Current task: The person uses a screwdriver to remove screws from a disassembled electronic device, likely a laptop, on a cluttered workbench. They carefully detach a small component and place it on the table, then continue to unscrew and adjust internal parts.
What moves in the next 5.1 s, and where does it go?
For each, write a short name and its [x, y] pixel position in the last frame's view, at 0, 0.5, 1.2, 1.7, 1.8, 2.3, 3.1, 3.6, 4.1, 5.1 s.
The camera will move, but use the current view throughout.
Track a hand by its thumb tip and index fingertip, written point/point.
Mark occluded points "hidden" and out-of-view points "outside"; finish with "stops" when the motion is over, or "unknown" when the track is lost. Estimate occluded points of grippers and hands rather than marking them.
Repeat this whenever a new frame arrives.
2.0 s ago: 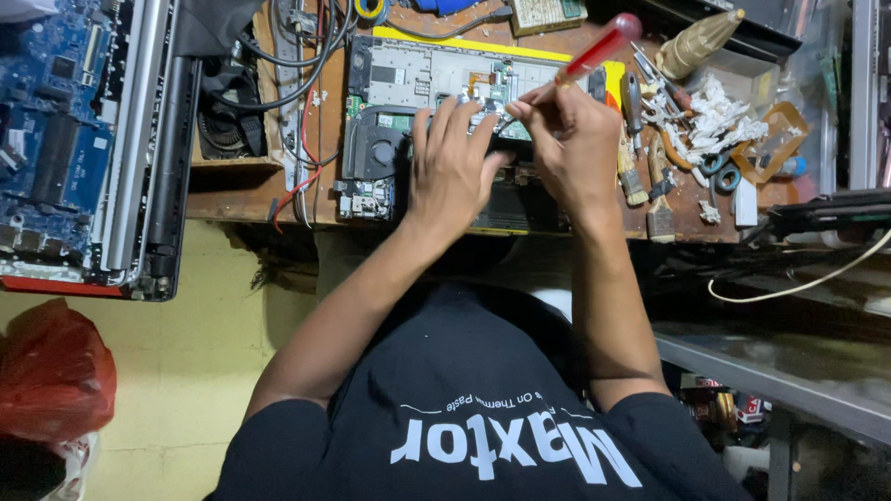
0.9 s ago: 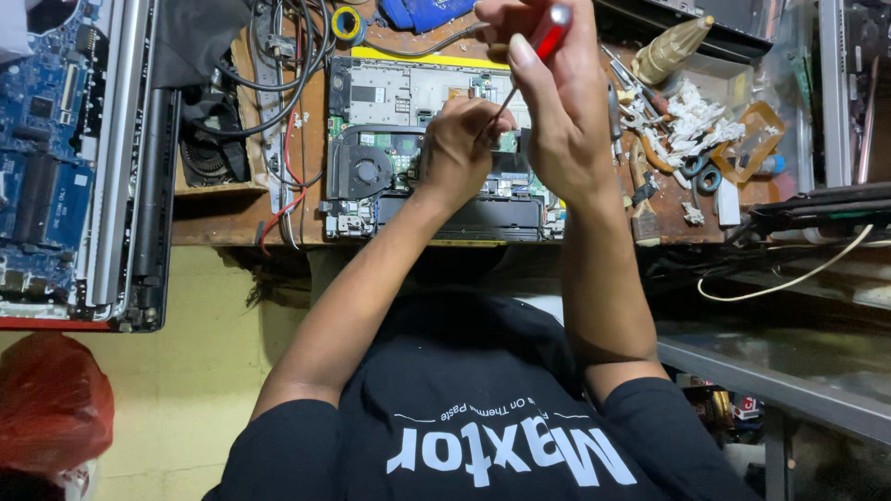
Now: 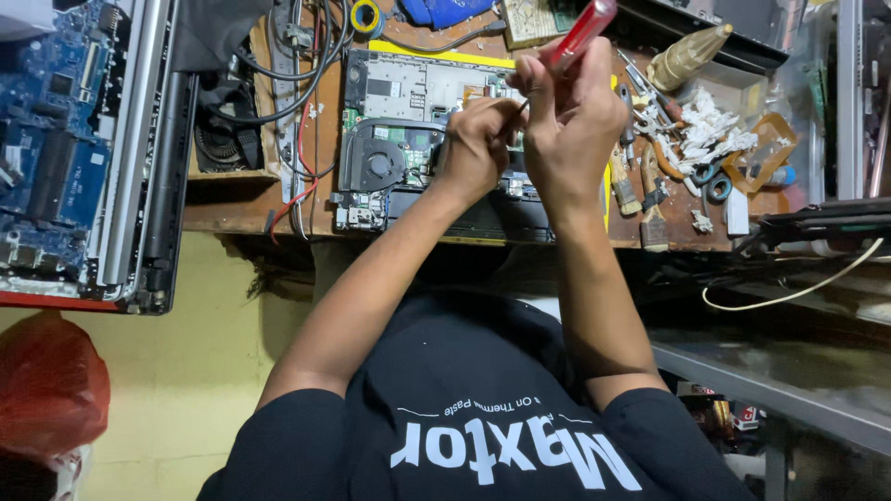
red-handled screwdriver: [560, 60] [569, 84] [531, 76] [519, 70] [514, 71] [500, 45] [497, 21] [509, 18] [501, 15] [650, 58]
left hand: [498, 128]/[507, 144] [475, 177]/[451, 143] [476, 176]/[450, 140] [472, 153]/[448, 136] [454, 136]/[444, 129] [451, 96]/[467, 112] [447, 113]/[468, 117] [482, 82]/[478, 105] [456, 106]/[469, 116] [430, 150]/[409, 105]
right hand: [531, 48]/[549, 52] [538, 87]/[550, 72] [507, 77]/[512, 73] [501, 73]/[505, 64] [494, 72]/[498, 60] [458, 64]/[481, 69] [474, 33]/outside [493, 29]/outside [482, 27]/outside [599, 79]/[576, 80]

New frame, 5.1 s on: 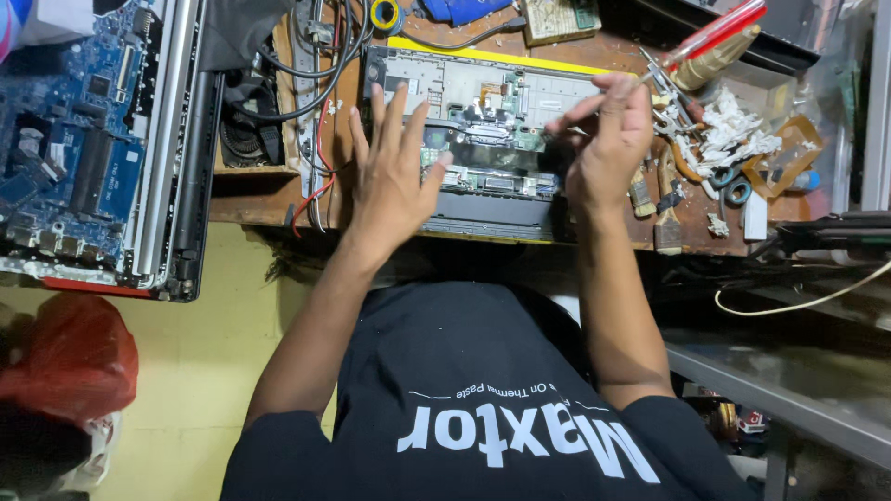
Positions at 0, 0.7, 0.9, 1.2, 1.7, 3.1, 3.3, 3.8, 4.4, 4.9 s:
red-handled screwdriver: [671, 63] [577, 97] [578, 97] [568, 102] [549, 99] [424, 134] [420, 140] [420, 144] [424, 144] [427, 140]
left hand: [446, 149]/[426, 103] [454, 172]/[453, 128] [457, 180]/[438, 113] [412, 144]/[377, 90] [411, 151]/[389, 106] [423, 171]/[420, 171] [424, 175]/[421, 172] [421, 173]/[415, 169] [416, 184]/[422, 180] [409, 185]/[423, 178]
right hand: [618, 83]/[594, 82] [558, 133]/[534, 142] [566, 130]/[537, 137] [543, 137]/[534, 141] [525, 138]/[519, 154] [430, 177]/[431, 167] [437, 180]/[429, 171] stops

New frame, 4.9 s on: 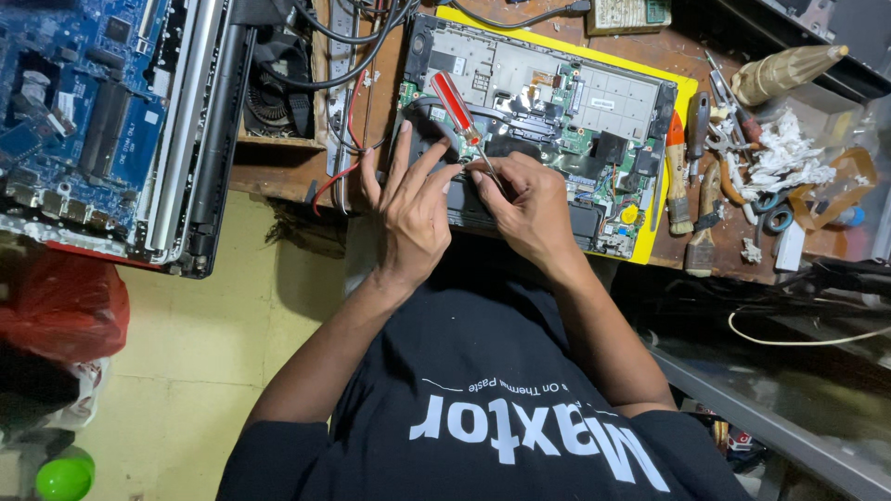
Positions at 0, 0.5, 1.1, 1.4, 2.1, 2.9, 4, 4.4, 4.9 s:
red-handled screwdriver: [469, 132] [472, 129] [467, 134] [472, 134] [476, 130] outside outside outside outside
left hand: [444, 179]/[459, 172] [439, 172]/[459, 170] [445, 169]/[457, 167] [448, 168]/[458, 162] [445, 169]/[461, 167] [656, 9]/[666, 5] [579, 16]/[590, 17] [616, 31]/[625, 33] [610, 41]/[621, 38]
right hand: [477, 176]/[471, 164] [478, 173]/[472, 165] [477, 175]/[470, 165] [479, 175]/[472, 165] [484, 171]/[475, 164] outside outside outside outside

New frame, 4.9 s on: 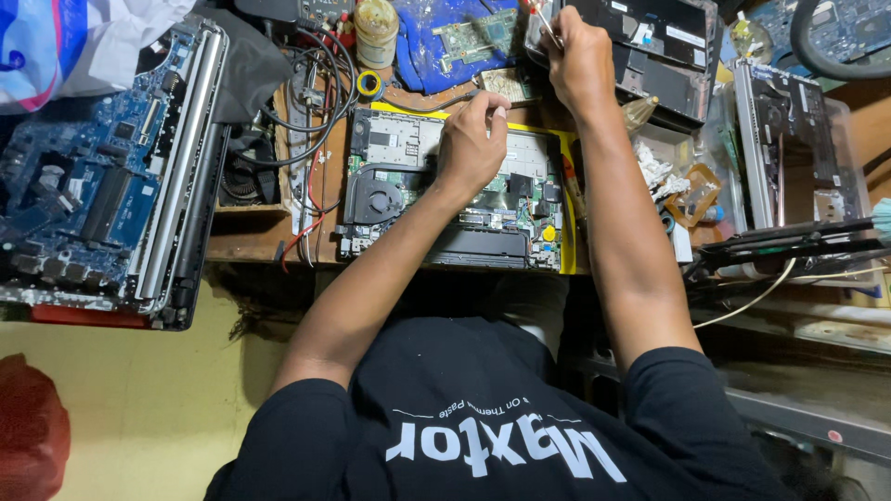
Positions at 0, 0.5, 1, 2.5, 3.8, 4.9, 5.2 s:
red-handled screwdriver: [535, 10] [557, 1] outside [448, 165] [434, 197] [480, 171] [489, 168]
left hand: [498, 112]/[506, 110] [499, 117]/[507, 115] [497, 118]/[505, 118] [430, 193]/[428, 206] [395, 207]/[402, 200] [409, 231]/[421, 216] [428, 242]/[439, 221]
right hand: [547, 34]/[558, 37] [564, 37]/[553, 21] [544, 37]/[547, 22] [442, 203]/[443, 196] [449, 222]/[442, 217] [477, 199]/[473, 195] [483, 195]/[479, 195]

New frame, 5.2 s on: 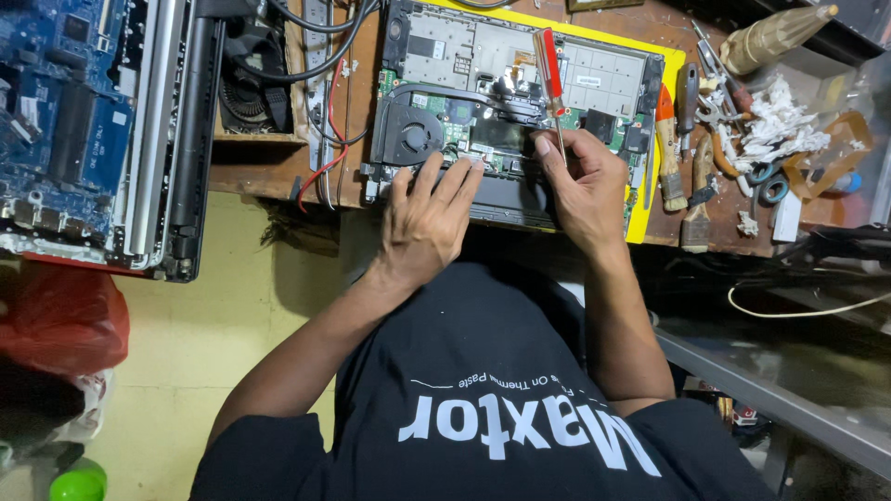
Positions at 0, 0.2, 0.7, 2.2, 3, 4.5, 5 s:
red-handled screwdriver: [555, 103] [556, 103] [672, 84] [652, 123] [688, 145] [575, 134] [542, 135]
left hand: [464, 194]/[481, 170] [465, 196]/[481, 166] [469, 198]/[482, 164] [514, 143]/[518, 144] [489, 134]/[493, 139] [455, 197]/[477, 165] [517, 160]/[500, 149]
right hand: [541, 139]/[535, 138] [541, 139]/[536, 139] [644, 123]/[612, 114] [606, 125]/[592, 122] [635, 137]/[618, 136] [530, 140]/[529, 151] [506, 141]/[530, 168]

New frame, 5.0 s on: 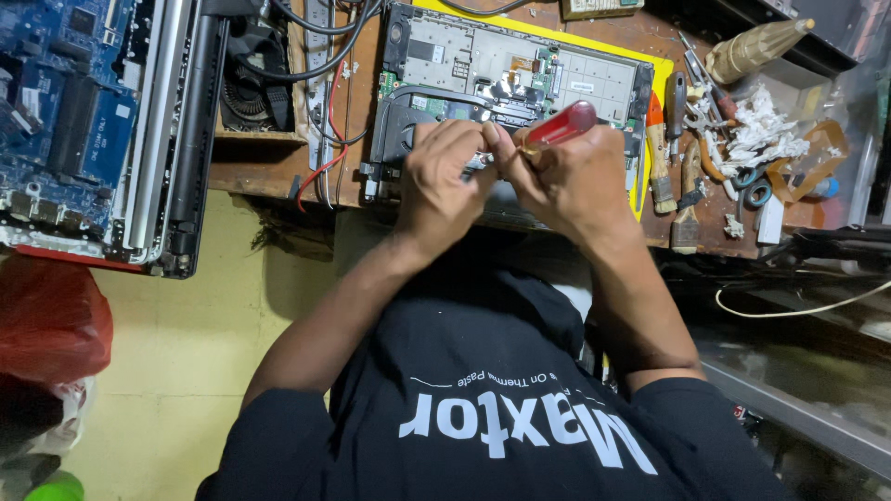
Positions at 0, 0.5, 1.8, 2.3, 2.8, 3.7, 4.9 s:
red-handled screwdriver: [540, 136] [557, 126] [550, 131] [527, 130] [633, 115] [642, 148] [666, 176]
left hand: [517, 160]/[500, 149] [484, 163]/[515, 154] [474, 174]/[512, 151] [478, 155]/[491, 172] [462, 183]/[458, 157] [497, 170]/[497, 165] [455, 153]/[456, 164]
right hand: [506, 142]/[528, 168] [520, 142]/[520, 95] [515, 155]/[533, 116] [502, 138]/[523, 124] [576, 129]/[583, 116] [562, 153]/[570, 150] [576, 160]/[587, 162]

